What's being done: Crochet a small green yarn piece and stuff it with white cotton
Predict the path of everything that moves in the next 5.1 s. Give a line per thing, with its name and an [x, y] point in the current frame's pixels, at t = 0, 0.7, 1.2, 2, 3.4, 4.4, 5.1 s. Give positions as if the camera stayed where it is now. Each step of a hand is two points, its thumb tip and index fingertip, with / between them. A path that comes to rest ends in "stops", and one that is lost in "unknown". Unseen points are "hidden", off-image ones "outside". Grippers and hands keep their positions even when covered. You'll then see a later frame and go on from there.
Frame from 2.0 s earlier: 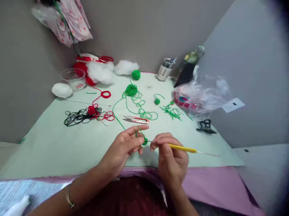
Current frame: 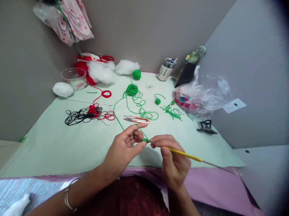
yellow-handled crochet hook: [183, 154] [181, 161] [183, 159] [176, 168] [175, 147] [177, 168] [176, 150]
right hand: [161, 146]/[154, 147] [157, 149]/[149, 148] [161, 148]/[154, 147] [154, 150]/[146, 146] [156, 139]/[151, 140] [155, 151]/[148, 149] [154, 141]/[148, 140]

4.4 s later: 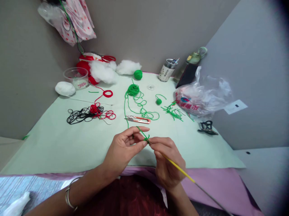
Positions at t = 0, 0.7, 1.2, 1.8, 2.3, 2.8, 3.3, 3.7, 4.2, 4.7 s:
yellow-handled crochet hook: [178, 167] [177, 150] [179, 148] [182, 149] [173, 168] [177, 160] [183, 169] [177, 149] [177, 139] [157, 169]
left hand: [152, 142]/[149, 131] [152, 141]/[151, 128] [150, 139]/[150, 130] [148, 141]/[149, 129] [145, 140]/[146, 128] [148, 137]/[150, 127] [141, 139]/[145, 126] [150, 141]/[151, 131] [151, 144]/[152, 133] [150, 138]/[150, 127]
right hand: [156, 150]/[150, 148] [156, 140]/[150, 140] [160, 141]/[154, 141] [163, 143]/[155, 144] [154, 151]/[146, 148] [156, 146]/[149, 142] [161, 153]/[155, 150] [157, 142]/[151, 142] [167, 138]/[159, 143] [151, 145]/[145, 141]

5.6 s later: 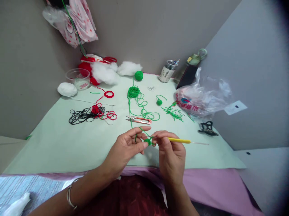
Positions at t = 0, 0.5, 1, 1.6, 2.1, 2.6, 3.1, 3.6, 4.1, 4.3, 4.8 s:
yellow-handled crochet hook: [177, 140] [184, 149] [179, 166] [180, 166] [184, 160] [183, 157] [158, 176] [177, 149] [177, 145] [177, 147] [177, 143]
left hand: [153, 142]/[151, 128] [148, 143]/[150, 130] [147, 141]/[150, 128] [150, 142]/[149, 127] [148, 140]/[147, 130] [146, 140]/[148, 131] [150, 141]/[148, 125] [151, 142]/[151, 128] [152, 142]/[151, 126] stops
right hand: [162, 136]/[156, 138] [164, 143]/[157, 144] [158, 149]/[150, 148] [157, 148]/[153, 146] [161, 148]/[155, 147] [161, 147]/[154, 147] [149, 151]/[143, 146] [158, 141]/[151, 141] [159, 139]/[154, 140] [159, 141]/[154, 141] [162, 139]/[156, 140]

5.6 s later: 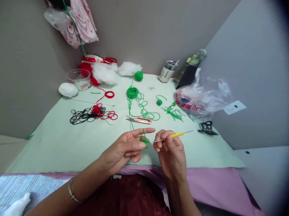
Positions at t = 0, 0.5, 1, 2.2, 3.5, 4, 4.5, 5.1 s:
yellow-handled crochet hook: [175, 136] [173, 142] [176, 141] [174, 147] [169, 135] [159, 142] [156, 144] [157, 140]
small green crochet piece: [145, 143] [147, 140] [147, 140] [147, 141] [142, 146] [138, 143] [138, 143] [140, 141]
left hand: [150, 145]/[156, 131] [151, 139]/[147, 120] [150, 139]/[147, 121] [151, 140]/[150, 127] [147, 146]/[146, 137] [141, 135]/[135, 137] [143, 137]/[136, 138] [143, 134]/[136, 135]
right hand: [167, 134]/[162, 139] [157, 138]/[151, 138] [160, 137]/[155, 138] [157, 138]/[151, 138] [159, 133]/[153, 137] [139, 146]/[134, 148] [141, 143]/[140, 152] [144, 143]/[140, 149]

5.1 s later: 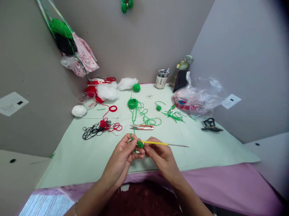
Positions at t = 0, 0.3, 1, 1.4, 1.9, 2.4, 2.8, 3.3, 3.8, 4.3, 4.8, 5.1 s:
yellow-handled crochet hook: [155, 143] [154, 147] [156, 126] [154, 127] [155, 126] [148, 138] [146, 133] [145, 128] stops
small green crochet piece: [140, 145] [138, 144] [143, 123] [142, 124] [143, 126] [142, 128] [140, 125] [142, 127] [143, 127] [144, 125] [140, 128] [141, 128]
left hand: [141, 138]/[137, 140] [141, 137]/[137, 140] [147, 117]/[143, 120] [144, 126]/[142, 122] [144, 128]/[142, 124] [144, 130]/[142, 128] [142, 128]/[141, 125] [145, 128]/[142, 126] [145, 129]/[140, 128] [144, 127]/[141, 128] [143, 125]/[142, 128] [145, 126]/[140, 127]
right hand: [144, 147]/[142, 152] [149, 145]/[150, 153] [144, 123]/[144, 129] [144, 124]/[144, 127] [144, 124]/[146, 128] [143, 128]/[147, 132] [143, 123]/[145, 126] [144, 122]/[146, 126] [145, 122]/[147, 127] [147, 121]/[148, 125] [142, 128]/[139, 131] [143, 127]/[141, 129]

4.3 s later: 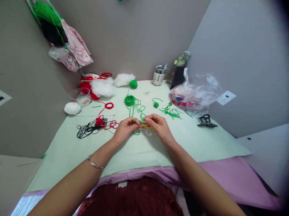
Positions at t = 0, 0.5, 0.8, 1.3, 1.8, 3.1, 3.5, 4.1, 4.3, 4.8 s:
yellow-handled crochet hook: [147, 127] [146, 126] [145, 126] hidden hidden hidden hidden [144, 122] [145, 119] [140, 115]
small green crochet piece: [141, 122] [138, 126] [139, 125] [141, 127] [142, 127] [141, 127] [141, 126] [140, 127] [140, 126] [135, 120]
left hand: [142, 124]/[139, 125] [141, 121]/[140, 125] [142, 123]/[138, 124] [144, 125]/[140, 125] [144, 125]/[141, 125] [143, 126]/[139, 126] [144, 124]/[139, 123] [143, 125]/[137, 124] [142, 124]/[137, 123] [137, 120]/[132, 118]
right hand: [144, 118]/[146, 122] [140, 125]/[136, 128] [141, 124]/[139, 126] [142, 123]/[141, 125] [142, 123]/[143, 124] [143, 126]/[144, 129] [143, 126]/[143, 129] [147, 125]/[147, 127] [149, 120]/[147, 122] [143, 127]/[142, 130]

